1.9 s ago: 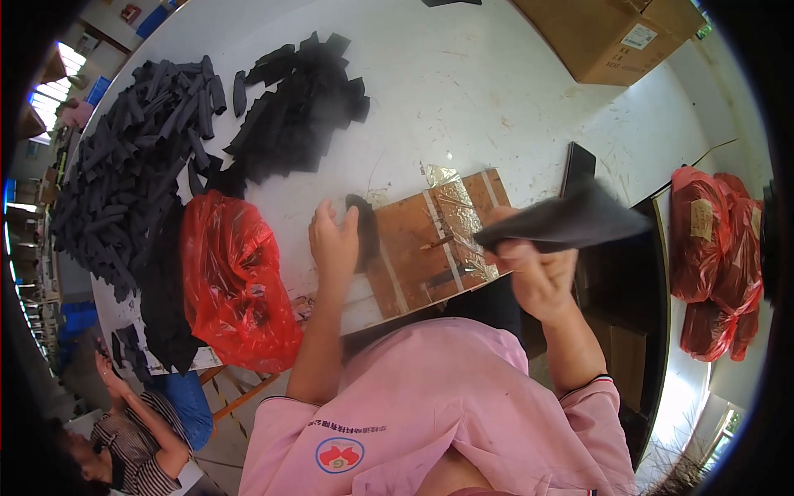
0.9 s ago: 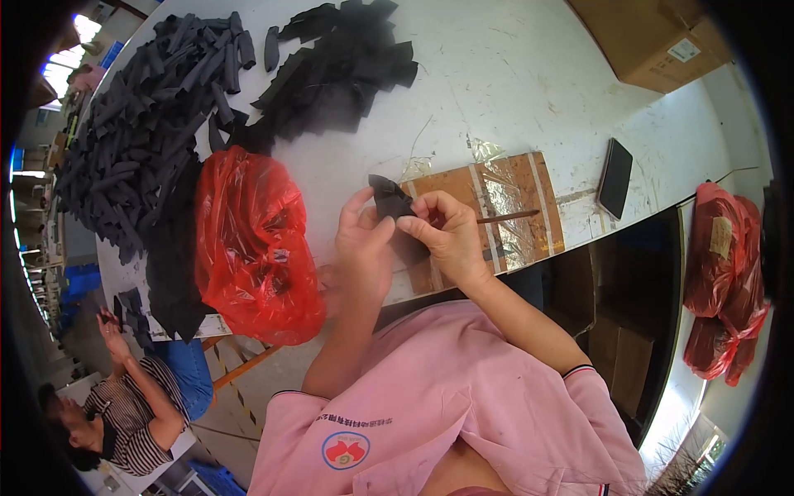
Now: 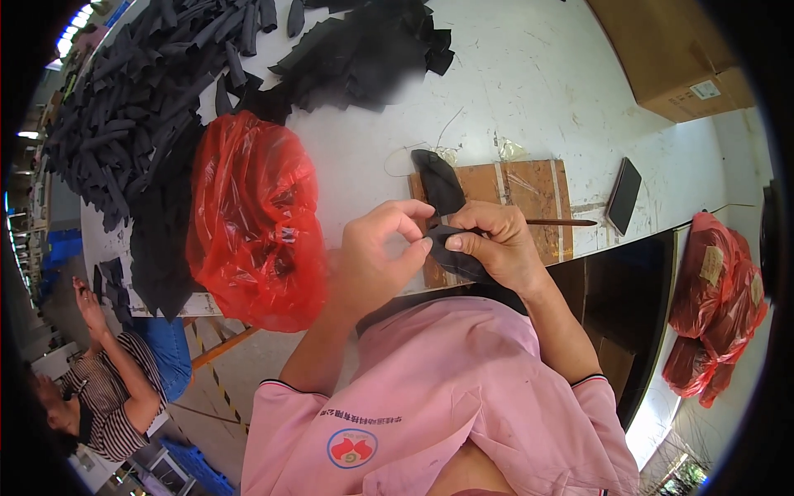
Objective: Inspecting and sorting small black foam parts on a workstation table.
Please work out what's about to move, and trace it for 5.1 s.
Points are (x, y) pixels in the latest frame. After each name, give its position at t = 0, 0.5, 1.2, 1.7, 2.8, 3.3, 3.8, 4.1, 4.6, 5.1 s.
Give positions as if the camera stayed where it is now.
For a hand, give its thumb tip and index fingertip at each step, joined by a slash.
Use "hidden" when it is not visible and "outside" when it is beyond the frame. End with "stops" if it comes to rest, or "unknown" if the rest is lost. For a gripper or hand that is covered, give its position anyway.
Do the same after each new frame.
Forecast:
black fabric sleeve: (455, 252) (457, 271) (413, 209) (474, 214) (564, 225) (528, 207) (504, 213) (522, 215) (524, 208) (532, 218)
left hand: (425, 239)/(422, 236) (432, 255)/(436, 247) (430, 228)/(426, 225) (436, 238)/(435, 215) (550, 194)/(589, 188) (509, 199)/(530, 183) (480, 205)/(503, 187) (521, 216)/(529, 195) (540, 221)/(540, 203) (554, 227)/(561, 211)
right hand: (447, 244)/(452, 238) (453, 265)/(456, 259) (454, 232)/(453, 224) (467, 236)/(467, 253) (585, 209)/(573, 225) (541, 194)/(531, 211) (527, 198)/(523, 214) (531, 197)/(525, 205) (516, 231)/(533, 230) (510, 230)/(516, 223)

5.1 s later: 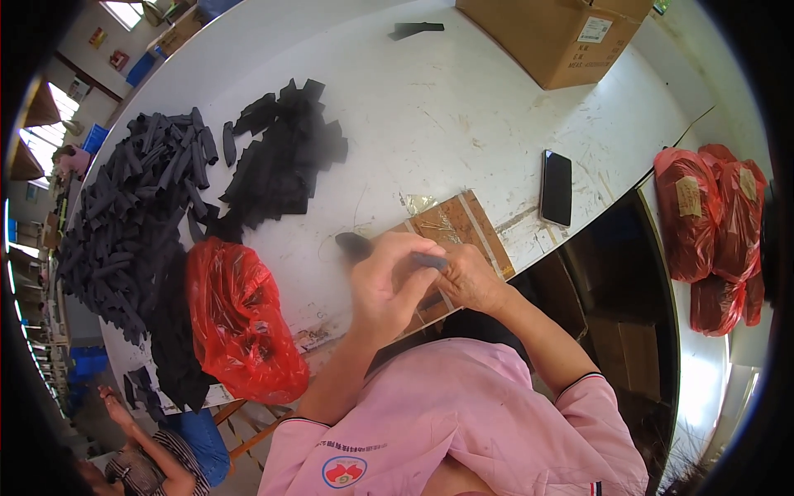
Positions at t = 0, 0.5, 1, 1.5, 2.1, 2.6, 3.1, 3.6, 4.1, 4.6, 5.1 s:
black fabric sleeve: (426, 262) (427, 261) (397, 265) (564, 166) hidden hidden hidden hidden hidden hidden hidden
black fabric sleeve: (354, 247) (354, 247) (354, 247) (354, 247) (360, 254) (420, 309) (430, 304) (428, 305) (412, 292) (421, 289) (433, 303)
left hand: (434, 264)/(429, 250) (421, 260)/(420, 248) (363, 257)/(368, 255) (339, 240)/(329, 236) (350, 237)/(349, 228) (393, 305)/(389, 302) (400, 298)/(396, 297) (417, 314)/(418, 315) (406, 311)/(405, 303) (395, 307)/(388, 296) (408, 304)/(404, 285)
right hand: (421, 277)/(428, 268) (418, 274)/(428, 267) (410, 280)/(435, 273) (547, 206)/(522, 247) (454, 317)/(456, 315) (408, 311)/(413, 295) (426, 301)/(428, 295) (440, 305)/(441, 299) (415, 338)/(424, 309) (413, 304)/(418, 294) (427, 292)/(427, 303)

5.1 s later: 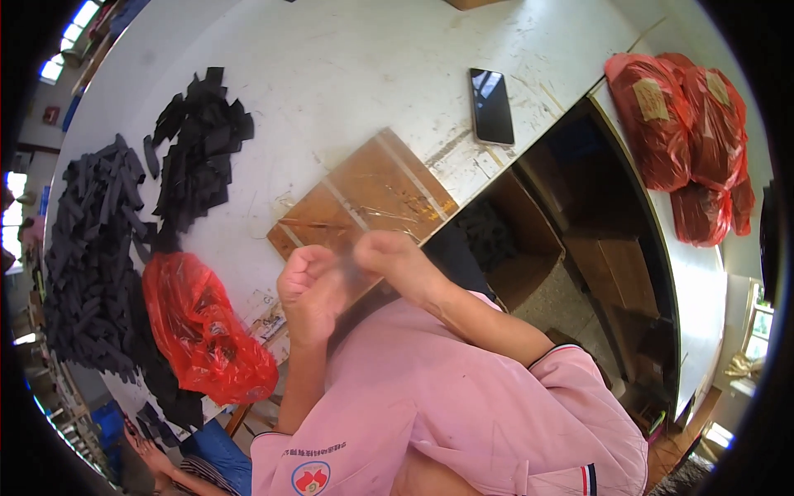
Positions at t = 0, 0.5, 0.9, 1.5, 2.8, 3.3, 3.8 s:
black fabric sleeve: (349, 265) (325, 278) (306, 222) (298, 224) (304, 228) (478, 78) (555, 221)
left hand: (337, 269)/(327, 250) (314, 266)/(313, 260) (284, 216)/(296, 186) (291, 230)/(289, 213) (261, 236)/(270, 224) (250, 190)/(236, 187) (215, 169)/(216, 169)
right hand: (354, 251)/(359, 264) (335, 263)/(346, 253) (313, 198)/(331, 217) (318, 241)/(332, 207) (334, 244)/(356, 230) (458, 113)/(453, 171) (537, 229)/(535, 248)

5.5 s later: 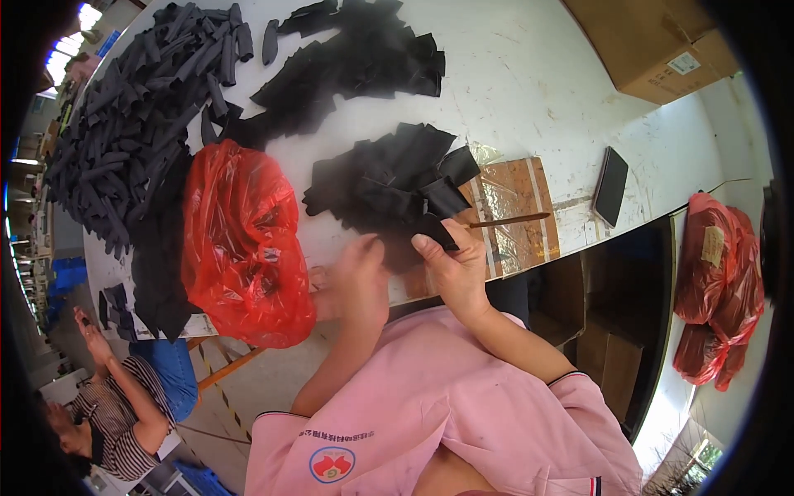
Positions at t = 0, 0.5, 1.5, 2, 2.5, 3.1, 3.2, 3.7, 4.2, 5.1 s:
black fabric sleeve: (416, 242) (432, 246) (439, 256) (433, 251) (434, 257) (484, 261) (489, 257) (511, 220) (488, 204) (494, 229)
left hand: (377, 242)/(373, 229) (418, 255)/(418, 257) (414, 261)/(414, 259) (421, 265)/(423, 262) (427, 262)/(424, 245) (467, 266)/(471, 250) (477, 251)/(478, 242) (481, 204)/(508, 173) (453, 181)/(478, 167) (477, 221)/(480, 192)
right hand: (411, 240)/(415, 238) (444, 257)/(447, 246) (444, 281)/(444, 263) (441, 271)/(446, 264) (451, 266)/(448, 277) (494, 263)/(493, 269) (502, 259)/(504, 266) (531, 200)/(533, 226) (514, 186)/(512, 216) (507, 204)/(501, 222)

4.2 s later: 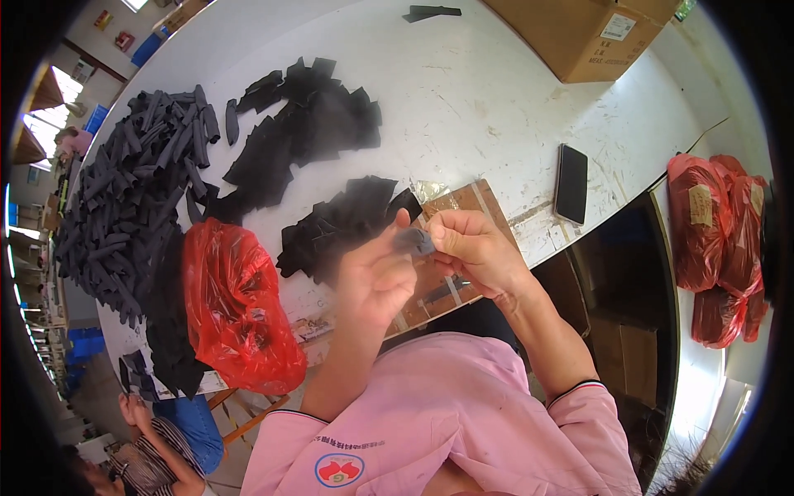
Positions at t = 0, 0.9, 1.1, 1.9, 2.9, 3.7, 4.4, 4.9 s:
black fabric sleeve: (416, 242) (427, 263) (433, 256) (447, 250) (430, 259) (579, 169) hidden hidden
black fabric sleeve: (404, 203) (404, 203) (404, 203) (404, 203) (404, 203) (404, 207) (407, 276) (428, 293)
left hand: (384, 228)/(405, 210) (408, 260)/(411, 232) (417, 249)/(415, 224) (460, 265)/(457, 250) (407, 256)/(418, 243) (410, 213)/(394, 196) (385, 290)/(393, 283) (408, 302)/(402, 292)
right hand: (431, 222)/(437, 249) (430, 239)/(434, 256) (432, 226)/(435, 244) (431, 269)/(436, 257) (430, 266)/(448, 263) (544, 224)/(521, 264) (412, 307)/(415, 283) (426, 295)/(432, 288)

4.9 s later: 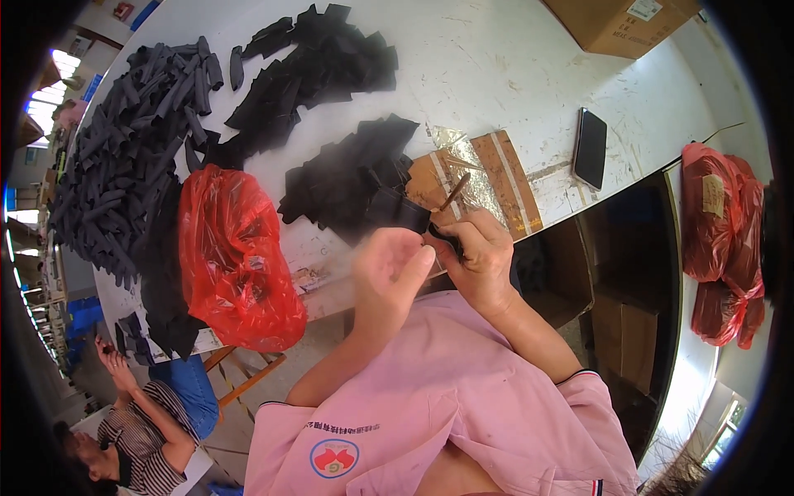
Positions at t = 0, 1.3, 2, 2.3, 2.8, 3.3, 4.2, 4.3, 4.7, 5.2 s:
black fabric sleeve: (444, 241) (419, 209) (427, 230) (420, 242) (448, 231) (439, 193) (432, 195) (435, 188) (456, 193) (453, 197)
left hand: (424, 248)/(417, 238) (411, 244)/(405, 224) (414, 265)/(407, 220) (407, 278)/(413, 225) (427, 237)/(432, 221) (412, 182)/(434, 159) (418, 198)/(416, 185) (442, 196)/(433, 171) (481, 200)/(466, 192) (436, 192)/(438, 179)
right hand: (440, 244)/(448, 236) (429, 231)/(429, 234) (437, 243)/(439, 256) (435, 239)/(436, 253) (461, 234)/(471, 234) (460, 171)/(462, 195) (444, 215)/(469, 208) (447, 213)/(470, 211) (457, 212)/(468, 210) (454, 210)/(466, 202)

